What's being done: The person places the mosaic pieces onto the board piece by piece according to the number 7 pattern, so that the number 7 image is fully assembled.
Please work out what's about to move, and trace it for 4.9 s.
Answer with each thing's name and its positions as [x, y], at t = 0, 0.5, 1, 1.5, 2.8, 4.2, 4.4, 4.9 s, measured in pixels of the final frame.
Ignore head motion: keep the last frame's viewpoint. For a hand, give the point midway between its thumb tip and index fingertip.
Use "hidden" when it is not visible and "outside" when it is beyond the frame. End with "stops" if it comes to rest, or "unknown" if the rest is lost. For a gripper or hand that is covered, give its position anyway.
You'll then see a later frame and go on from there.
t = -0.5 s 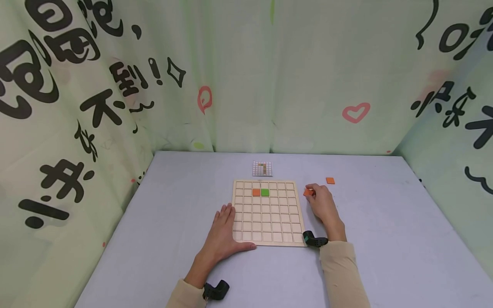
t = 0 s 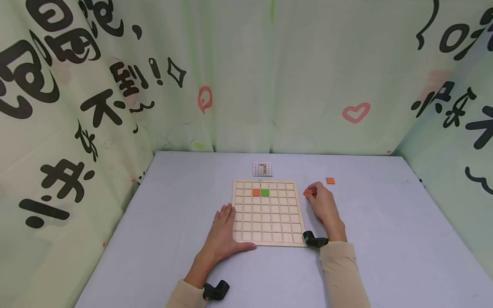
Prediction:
orange square mosaic tile: [307, 192] [307, 190] [305, 187] [299, 186] [282, 189] [275, 193] stops
right hand: [313, 191] [312, 188] [311, 186] [306, 185] [288, 187] [282, 190] stops

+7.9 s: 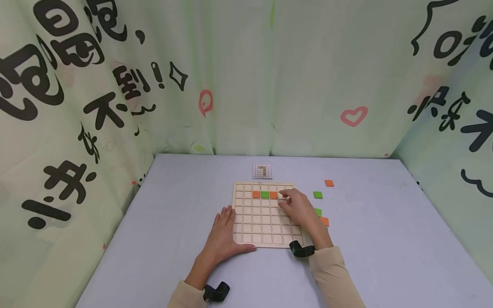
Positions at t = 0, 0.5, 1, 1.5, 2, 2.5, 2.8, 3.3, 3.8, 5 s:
right hand: [285, 196] [289, 195] [296, 197] [305, 200] [315, 204] [319, 206] [321, 210] [321, 212] [321, 212] [316, 205]

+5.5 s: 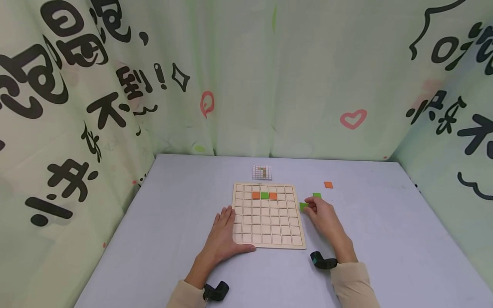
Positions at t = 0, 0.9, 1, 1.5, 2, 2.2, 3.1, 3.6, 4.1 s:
green square mosaic tile: [303, 206] [289, 204] [288, 204] [282, 204] [278, 203] stops
right hand: [310, 204] [296, 201] [295, 200] [288, 200] [283, 200] stops

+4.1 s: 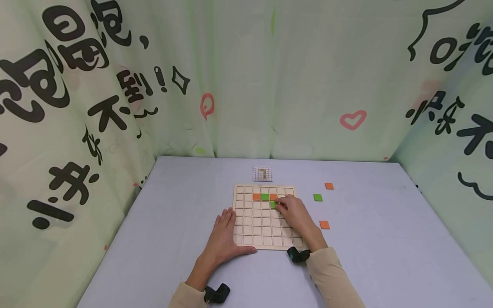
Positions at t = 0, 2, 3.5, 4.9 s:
right hand: [280, 203] [288, 205] [314, 214] [327, 224]

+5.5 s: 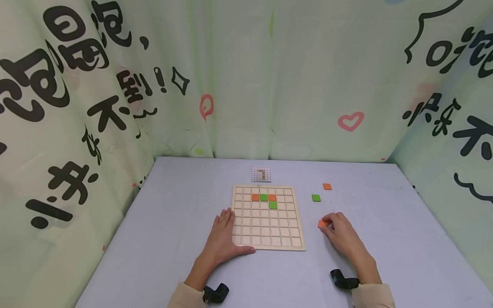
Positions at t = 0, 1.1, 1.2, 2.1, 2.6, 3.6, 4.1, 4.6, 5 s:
orange square mosaic tile: [322, 224] [322, 221] [322, 220] [312, 216] [304, 213] [291, 212] [285, 212] [281, 213] [276, 213]
right hand: [326, 224] [326, 221] [325, 220] [317, 214] [309, 212] [297, 210] [291, 209] [287, 210] [282, 210]

